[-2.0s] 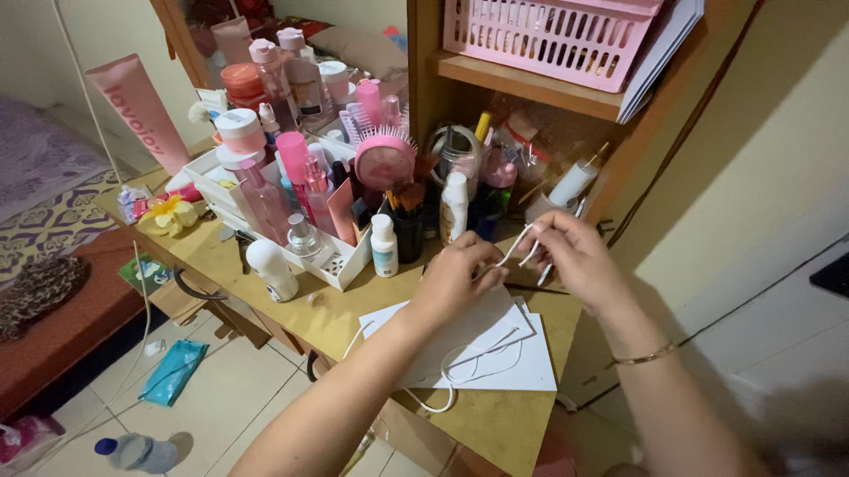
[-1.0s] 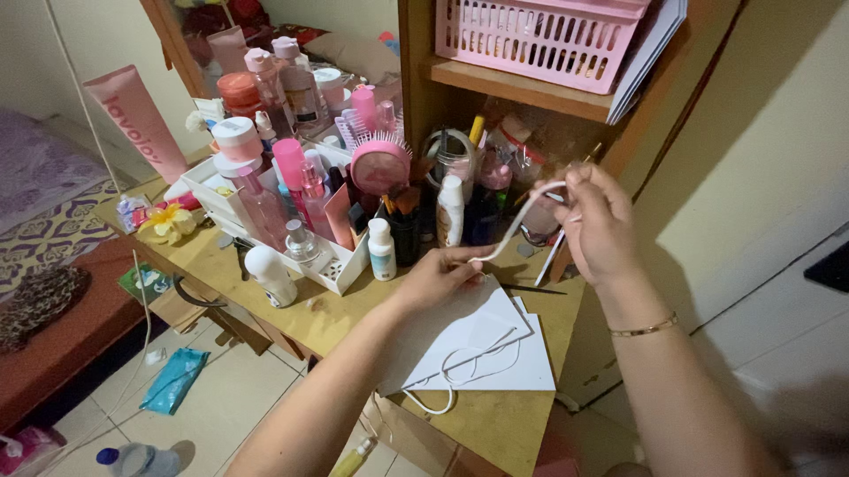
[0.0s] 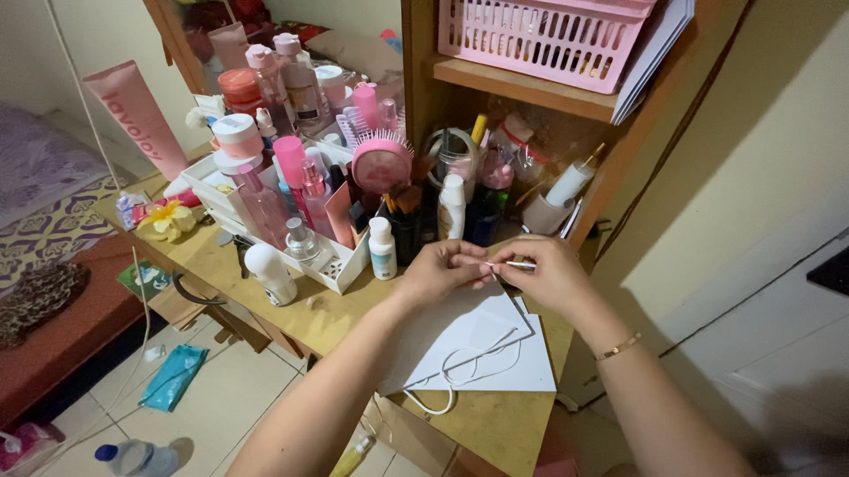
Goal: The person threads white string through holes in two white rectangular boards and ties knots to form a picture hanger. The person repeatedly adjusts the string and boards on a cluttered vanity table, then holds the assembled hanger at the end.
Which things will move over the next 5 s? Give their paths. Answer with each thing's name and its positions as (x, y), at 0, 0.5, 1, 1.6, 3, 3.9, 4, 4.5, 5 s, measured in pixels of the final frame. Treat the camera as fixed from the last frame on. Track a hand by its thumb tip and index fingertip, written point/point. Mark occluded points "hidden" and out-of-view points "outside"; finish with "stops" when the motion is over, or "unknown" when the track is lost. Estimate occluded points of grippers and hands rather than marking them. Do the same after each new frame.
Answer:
left hand: (482, 268)/(484, 258) (493, 281)/(485, 280) (479, 277)/(474, 278) (474, 277)/(466, 274) (486, 276)/(490, 263) (506, 344)/(470, 255) (508, 346)/(465, 255) (503, 358)/(472, 272) (490, 301)/(486, 273)
right hand: (497, 268)/(493, 262) (503, 275)/(508, 282) (502, 281)/(495, 282) (495, 275)/(508, 286) (498, 287)/(499, 271) (497, 285)/(502, 262) (492, 280)/(496, 262) (492, 265)/(495, 261) (515, 264)/(520, 257)

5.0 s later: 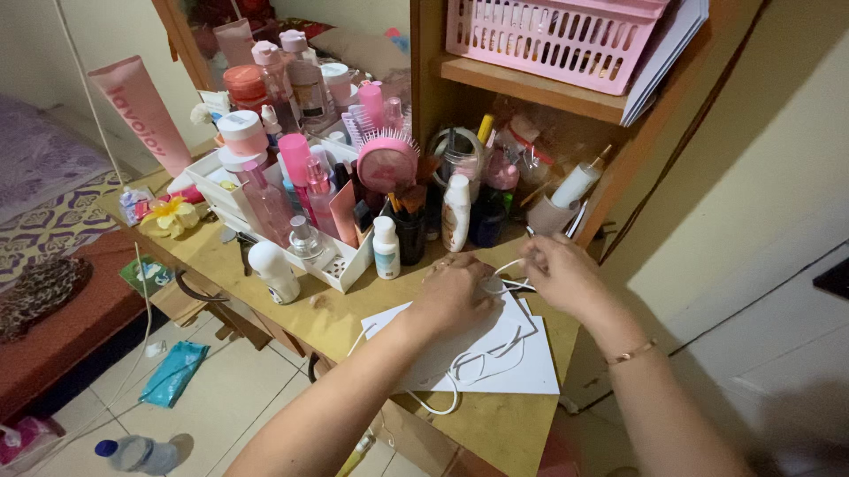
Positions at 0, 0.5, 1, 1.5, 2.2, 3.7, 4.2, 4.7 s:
white string: (503, 277) (520, 288) (511, 273) (497, 266) (512, 283) (523, 241) (501, 283) (511, 266)
left hand: (496, 302)/(493, 273) (499, 294)/(510, 277) (495, 272)/(491, 266) (496, 281)/(489, 274) (486, 283)/(482, 279) stops
right hand: (521, 265)/(526, 258) (544, 307)/(548, 290) (523, 292)/(525, 262) (504, 252)/(505, 249) (553, 287)/(559, 286) (602, 165)/(590, 179) (509, 288)/(512, 284) (531, 251)/(534, 251)

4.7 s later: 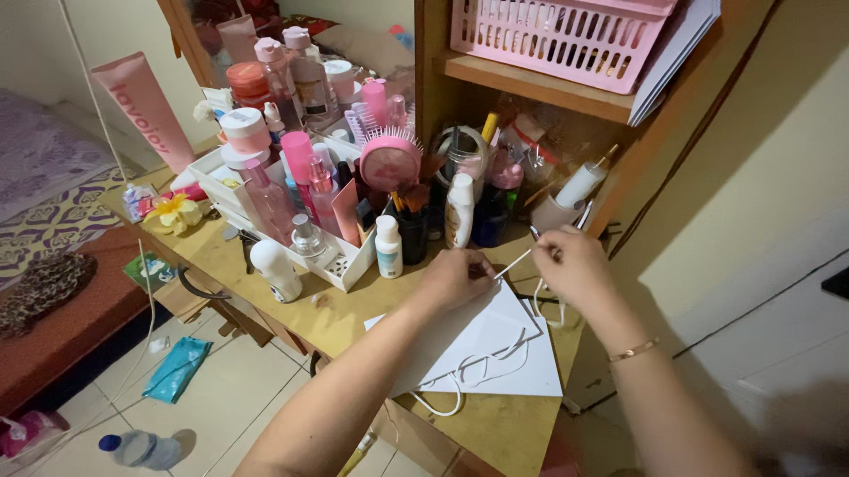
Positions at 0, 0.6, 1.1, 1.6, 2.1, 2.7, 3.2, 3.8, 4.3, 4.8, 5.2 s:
white rectangular board: (466, 338) (467, 336) (468, 336) (467, 335) (468, 334) (459, 333) (462, 314) (476, 337) (469, 340) (456, 332) (457, 305)
white string: (513, 265) (513, 252) (522, 248) (526, 244) (531, 243) (487, 346) (492, 345) (472, 289) (506, 249) (505, 242) (509, 237)
left hand: (490, 281)/(488, 277) (493, 281)/(494, 271) (494, 282)/(490, 276) (494, 280)/(488, 281) (494, 283)/(489, 280) (473, 346)/(433, 268) (464, 303)/(463, 263) (453, 280)/(448, 279) (509, 244)/(488, 232) (507, 227)/(499, 222) (504, 217)/(505, 208)
right hand: (534, 250)/(537, 250) (538, 230)/(531, 240) (555, 218)/(548, 228) (569, 208)/(562, 218) (577, 208)/(570, 213) (531, 282)/(538, 302) (519, 272)/(513, 265) (566, 303)/(550, 299) (548, 318)/(529, 304) (525, 303)/(517, 304) (537, 294)/(526, 296)

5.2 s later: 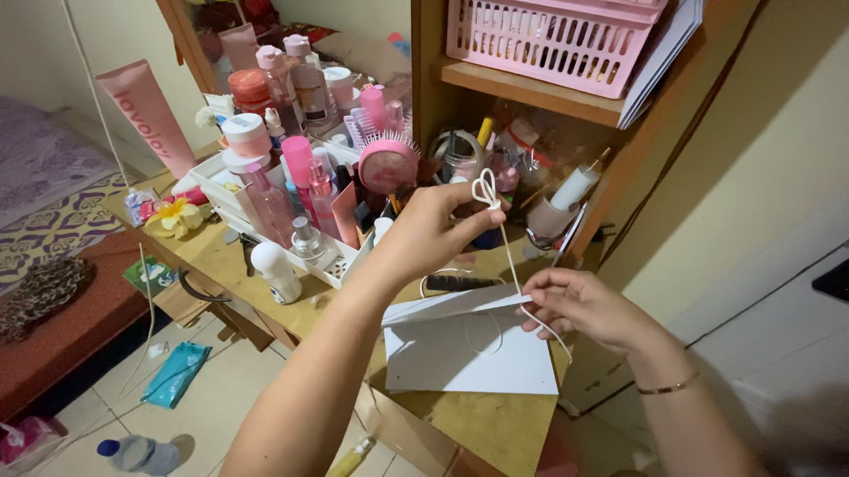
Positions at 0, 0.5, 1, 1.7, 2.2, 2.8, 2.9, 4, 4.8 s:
white string: (504, 238) (505, 247) (507, 246) (506, 238) (501, 257) (463, 261) (471, 268) (488, 281) (501, 273)
left hand: (499, 218)/(500, 210) (503, 234)/(500, 223) (507, 231)/(504, 220) (505, 215)/(513, 196) (501, 233)/(489, 241) (458, 218)/(461, 222) (470, 224)/(467, 227) (489, 251)/(478, 251) (501, 261)/(497, 249)
right hand: (533, 295)/(523, 298) (527, 282)/(512, 287) (530, 280)/(506, 270) (493, 275)/(479, 273) (522, 271)/(503, 278) (544, 277)/(543, 285) (541, 277)/(537, 282) (514, 283)/(511, 265) (512, 294)/(500, 279)

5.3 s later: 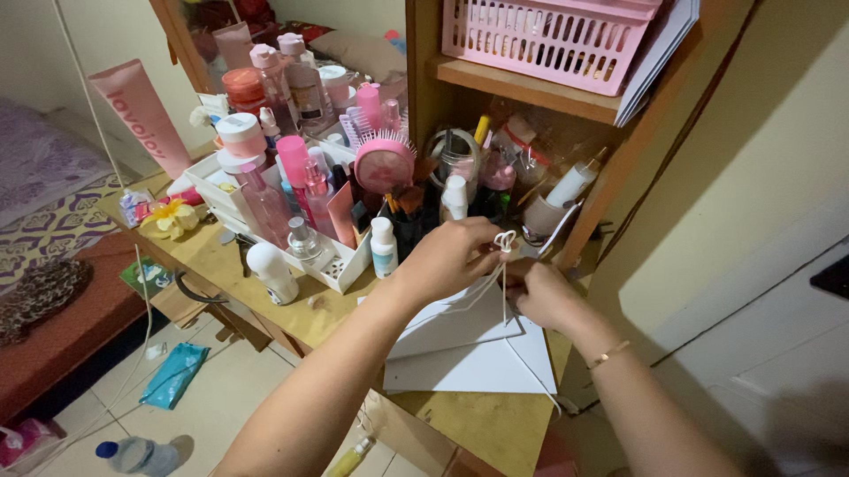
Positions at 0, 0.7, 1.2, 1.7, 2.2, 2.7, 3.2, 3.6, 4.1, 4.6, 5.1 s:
white rectangular board: (451, 322) (450, 320) (455, 318) (467, 312) (468, 311) (465, 313) (464, 312) (460, 305) (452, 305) (452, 281) (436, 287)
white string: (501, 269) (494, 266) (506, 253) (519, 252) (519, 245) (508, 257) (496, 238) (487, 228) (472, 227) (463, 337) (507, 297)
left hand: (505, 258)/(502, 246) (490, 250)/(500, 240) (502, 238)/(511, 227) (524, 237)/(508, 229) (519, 227)/(515, 213) (508, 239)/(507, 225) (495, 216)/(494, 212) (482, 203)/(485, 196) (465, 192)/(472, 185) (379, 163)/(380, 133) (465, 226)/(458, 223)
right hand: (514, 294)/(502, 279) (513, 279)/(501, 266) (517, 290)/(505, 284) (516, 270)/(501, 275) (520, 275)/(502, 279) (520, 291)/(506, 279) (522, 283)/(513, 275) (526, 278)/(509, 259) (510, 273)/(500, 269) (527, 211)/(516, 211) (506, 287)/(526, 233)

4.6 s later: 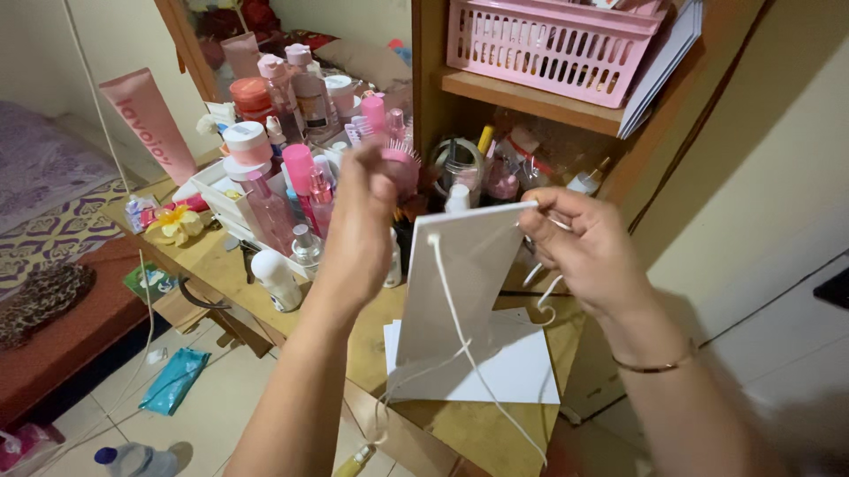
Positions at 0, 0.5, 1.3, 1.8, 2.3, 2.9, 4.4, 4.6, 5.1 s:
white rectangular board: (454, 289) (435, 297) (439, 337) stops
white string: (464, 344) (507, 305) (512, 295) (498, 272) (512, 253) (515, 278) (514, 296) (501, 285) (501, 295)
left hand: (383, 173)/(383, 144) (465, 234)/(458, 231) (499, 301)/(498, 300) (481, 274)/(487, 278) (488, 284)/(491, 288) (505, 274)/(507, 281) (505, 299)/(499, 291) (503, 301)/(505, 304) (494, 291)/(486, 278)
right hand: (527, 220)/(516, 220) (506, 295)/(526, 241) (530, 301)/(522, 279) (529, 277)/(529, 271) (541, 224)/(536, 222) (523, 267)/(528, 263) (513, 304)/(501, 290) (509, 278)/(512, 275) (508, 316)/(509, 315)

